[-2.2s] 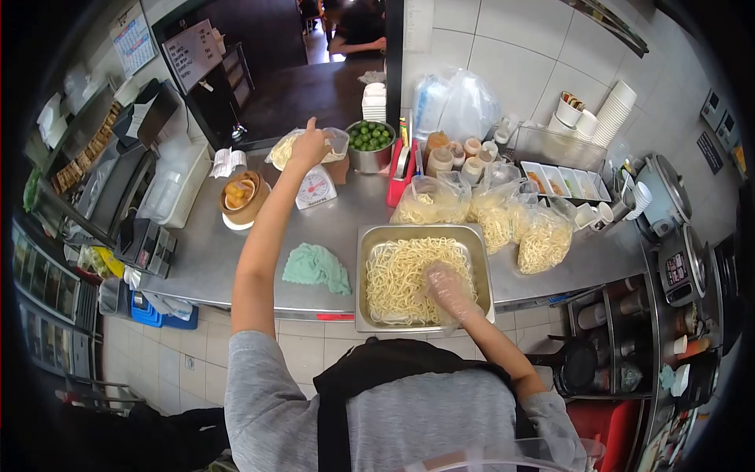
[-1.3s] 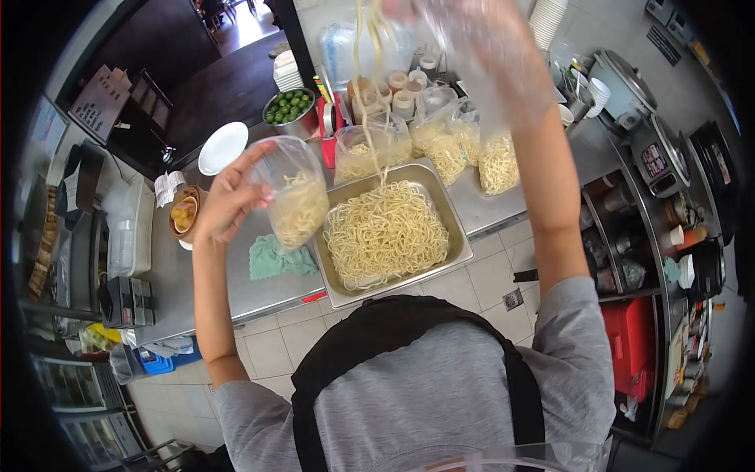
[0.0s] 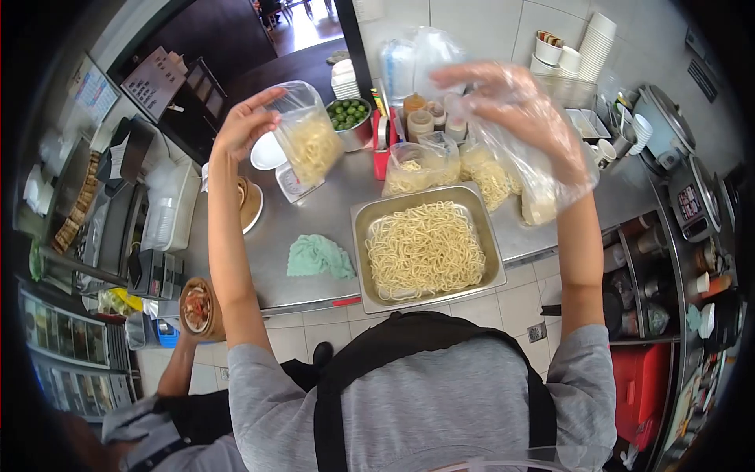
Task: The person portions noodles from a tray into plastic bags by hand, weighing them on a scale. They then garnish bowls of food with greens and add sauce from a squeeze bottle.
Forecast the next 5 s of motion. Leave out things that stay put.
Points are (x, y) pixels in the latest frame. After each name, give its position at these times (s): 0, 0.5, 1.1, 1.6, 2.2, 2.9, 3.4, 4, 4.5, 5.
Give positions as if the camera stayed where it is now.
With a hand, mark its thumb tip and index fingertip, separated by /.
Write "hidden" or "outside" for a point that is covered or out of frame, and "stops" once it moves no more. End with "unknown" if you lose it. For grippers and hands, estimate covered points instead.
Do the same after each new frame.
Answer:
clear plastic bag of noodles: (308, 139) (282, 140) (279, 142) (302, 153) (381, 198) (266, 125) (273, 143) (279, 145) (449, 174) (519, 191)
handful of noodle strands: hidden hidden (445, 239) (447, 135) (344, 99) hidden hidden hidden hidden hidden
left hand: (276, 115)/(282, 93) (285, 126)/(290, 111) (291, 132)/(285, 117) (276, 139)/(277, 113) (356, 186)/(359, 149) (247, 104)/(249, 87) (307, 141)/(308, 120) (292, 137)/(276, 118) (447, 119)/(463, 125) (513, 200)/(493, 170)
right hand: (462, 107)/(440, 75) (486, 175)/(474, 154) (436, 249)/(442, 240) (459, 114)/(451, 109) (357, 39)/(334, 38) (419, 183)/(405, 165) (413, 218)/(428, 169) (427, 222)/(464, 187) (569, 253)/(586, 239) (574, 187)/(589, 188)

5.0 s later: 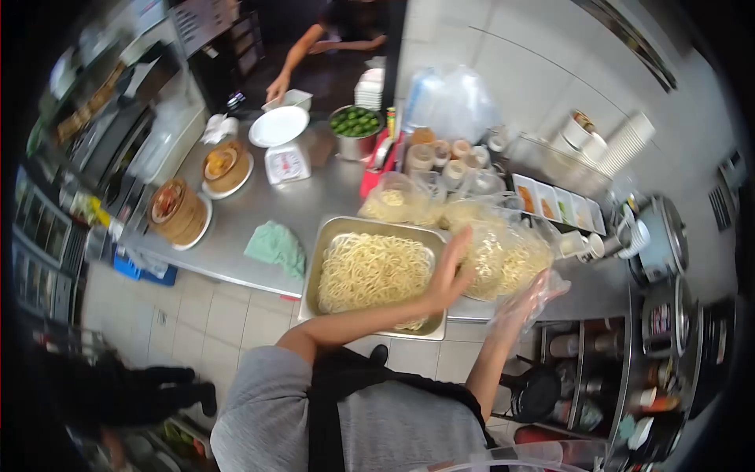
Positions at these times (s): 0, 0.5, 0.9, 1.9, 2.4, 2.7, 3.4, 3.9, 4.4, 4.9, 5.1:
white kitchen scale with plate: (284, 151) (284, 151) (284, 151) (311, 154) (323, 159) stops
white square container of greens: (294, 101) (294, 101) (294, 101) (294, 101) (263, 121) (262, 139) (261, 183) (267, 188) stops
left hand: (474, 269)/(467, 232) (412, 287)/(406, 255) (355, 239)/(373, 250) (315, 174)/(309, 155) (271, 141)/(270, 137) (272, 161)/(275, 154) (266, 214)/(242, 178) (227, 226)/(205, 195) (221, 226)/(212, 204) (243, 195)/(244, 185) (258, 187)/(260, 181)
right hand: (542, 277)/(559, 281) (438, 236)/(458, 232) (346, 270)/(360, 263) (314, 249)/(320, 245) (325, 256)/(333, 262) (312, 241)/(321, 246) (280, 223)/(279, 219) (278, 192)/(276, 193) (277, 179)/(275, 177) (277, 187)/(275, 184) (276, 187)/(275, 184)

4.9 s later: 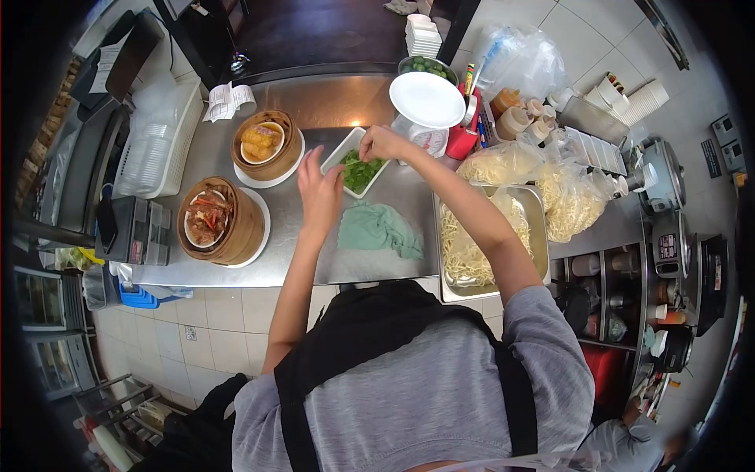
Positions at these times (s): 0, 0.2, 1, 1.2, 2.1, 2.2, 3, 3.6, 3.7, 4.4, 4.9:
sprig of leafy greens: hidden hidden hidden hidden hidden hidden (358, 147) (350, 171) (348, 171) (275, 114) (258, 132)
left hand: (341, 180)/(342, 166) (351, 166)/(354, 157) (337, 160)/(335, 157) (333, 160)/(330, 158) (342, 163)/(340, 161) (342, 154)/(339, 154) (352, 154)/(350, 153) (328, 177)/(330, 171) (326, 179)/(327, 173) (250, 123)/(254, 118) (238, 138)/(239, 136)
right hand: (367, 160)/(362, 157) (368, 161)/(365, 157) (362, 173)/(358, 174) (356, 166)/(350, 166) (367, 149)/(368, 145) (372, 144)/(373, 141) (368, 150)/(370, 142) (391, 165)/(394, 161) (391, 166)/(393, 162) (391, 174)/(391, 170) (395, 174)/(396, 170)

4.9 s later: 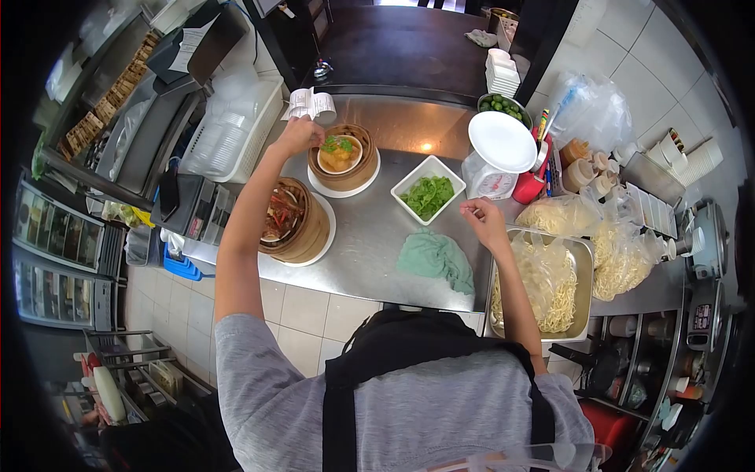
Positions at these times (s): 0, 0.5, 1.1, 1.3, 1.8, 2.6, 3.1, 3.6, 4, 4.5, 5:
left hand: (317, 145)/(318, 143) (316, 150)/(316, 147) (207, 192)/(211, 188) (241, 225)/(251, 226) (258, 244)/(270, 238) (294, 284)/(297, 274) (362, 325)/(325, 327) (349, 332)/(332, 323) (361, 330)/(344, 322) (365, 331)/(347, 322) (347, 330)/(337, 317)
right hand: (463, 211)/(464, 207) (455, 211)/(457, 208) (444, 194)/(452, 194) (397, 187)/(404, 188) (330, 230)/(351, 205) (635, 185)/(631, 178) (622, 173)/(619, 173) (621, 178)/(619, 174) (634, 185)/(632, 180) (636, 184)/(634, 180) (637, 191)/(632, 189)

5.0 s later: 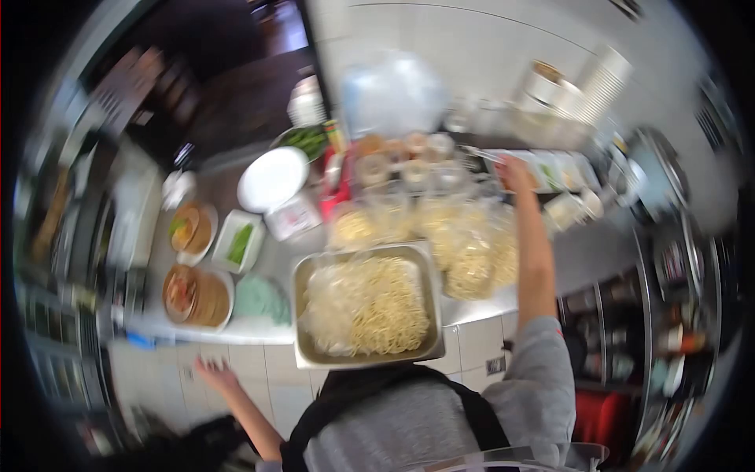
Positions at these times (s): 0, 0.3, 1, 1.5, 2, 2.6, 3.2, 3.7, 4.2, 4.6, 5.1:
white measuring spoon: (484, 155) (498, 125) (167, 286) (162, 273) (172, 222) (323, 142) (471, 152) (475, 151) (468, 155) (477, 151) (479, 152)
bamboo steamer with bowl of braised meat: (184, 294) (184, 294) (205, 279) (198, 281) (156, 295) (170, 298) stops
left hand: (194, 362)/(197, 355) (174, 331)/(164, 324) (164, 306)/(167, 315) (161, 304)/(164, 316) (134, 314)/(140, 324) (158, 311)/(163, 325) (249, 381)/(242, 385) (283, 394)/(276, 400) stops
right hand: (507, 155)/(499, 155) (517, 126)/(511, 122) (173, 270)/(169, 268) (170, 259)/(167, 257) (192, 226)/(190, 215) (356, 172)/(355, 148) (481, 145)/(478, 143) (491, 148)/(486, 146) (475, 149)/(472, 147) (490, 149)/(487, 146) (498, 154)/(494, 150)

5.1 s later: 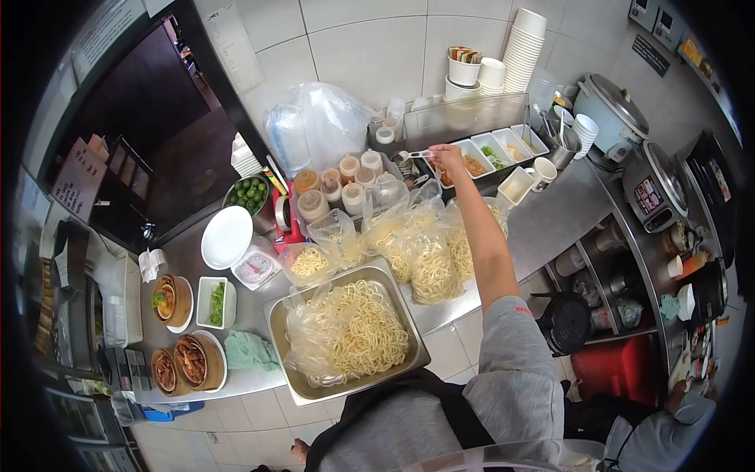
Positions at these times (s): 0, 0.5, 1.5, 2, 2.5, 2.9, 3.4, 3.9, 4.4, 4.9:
white square container of greens: (216, 303) (216, 303) (216, 303) (216, 303) (215, 294) (205, 252) (217, 217) (213, 222) stops
white measuring spoon: (414, 155) (417, 144) (172, 367) (179, 255) (404, 134) (404, 158) hidden hidden hidden hidden
translucent squeeze bottle: (372, 163) (372, 163) (372, 163) (372, 163) (372, 163) (372, 163) (371, 166) (354, 172) (158, 297) (162, 334)
left hand: (301, 434)/(298, 440) (312, 440)/(305, 439) (285, 453)/(284, 452) (231, 389)/(210, 370) (228, 314)/(191, 301) (220, 262)/(189, 255) (200, 236)/(214, 227) (196, 316)/(177, 303) (179, 400)/(168, 400) (170, 399)/(160, 395)
right hand: (433, 151)/(428, 149) (441, 140)/(438, 135) (179, 361)/(173, 359) (207, 260)/(203, 246) (427, 126)/(418, 121) (408, 146)/(407, 146) (347, 201)/(362, 186) (332, 188)/(339, 153) (152, 335)/(137, 308) (152, 358)/(148, 358)

